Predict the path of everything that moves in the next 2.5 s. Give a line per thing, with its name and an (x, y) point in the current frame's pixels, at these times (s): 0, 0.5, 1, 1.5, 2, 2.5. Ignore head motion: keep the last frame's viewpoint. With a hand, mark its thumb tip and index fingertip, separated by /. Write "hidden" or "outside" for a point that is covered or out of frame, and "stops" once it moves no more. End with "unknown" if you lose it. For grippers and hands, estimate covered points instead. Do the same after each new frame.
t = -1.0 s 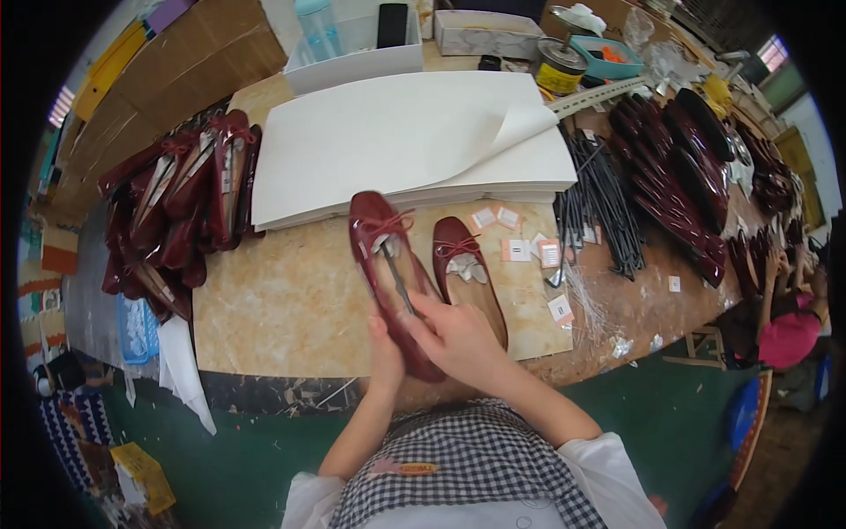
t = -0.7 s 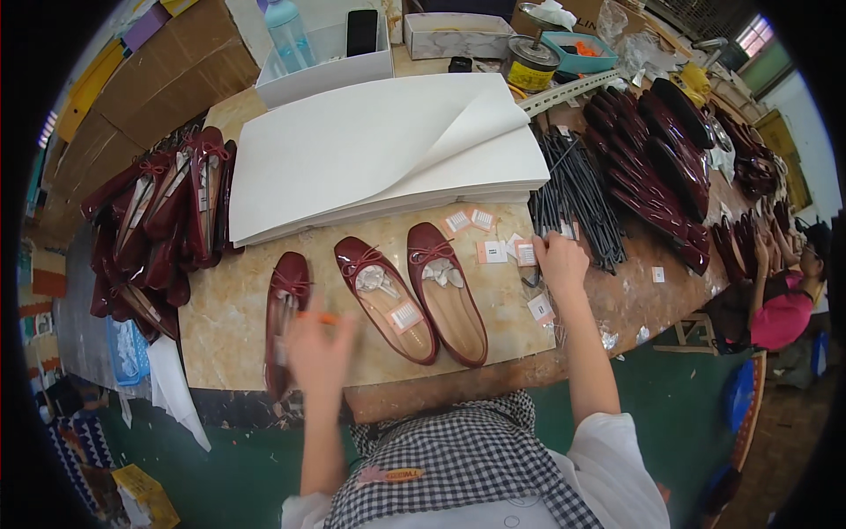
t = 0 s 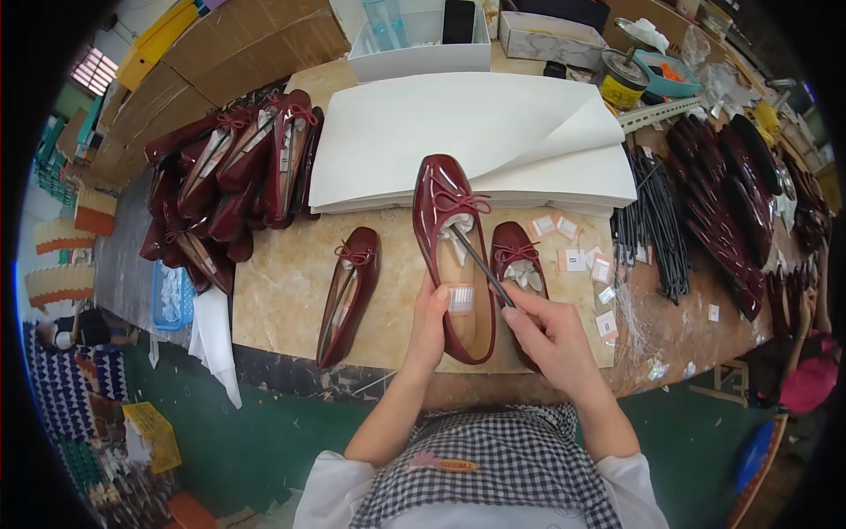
burgundy ballet flat with bow: (453, 258) (447, 276) (420, 294) (388, 294) stops
burgundy ballet flat with bow: (522, 284) (522, 284) (522, 284) (518, 309) (466, 268) (479, 310)
black plastic shoe support rod: (482, 267) (462, 284) (427, 303) (382, 304) stops
black plastic shoe support rod: hidden hidden hidden hidden (497, 268) (495, 312)
left hand: (435, 280)/(456, 262) (428, 309)/(441, 286) (413, 306)/(422, 297) (506, 312)/(507, 297) (456, 290)/(452, 260) (476, 329)/(459, 297)
right hand: (509, 316)/(502, 288) (474, 309)/(475, 281) (597, 277)/(593, 265) (645, 274)/(646, 261) (519, 315)/(511, 288) (523, 329)/(518, 298)

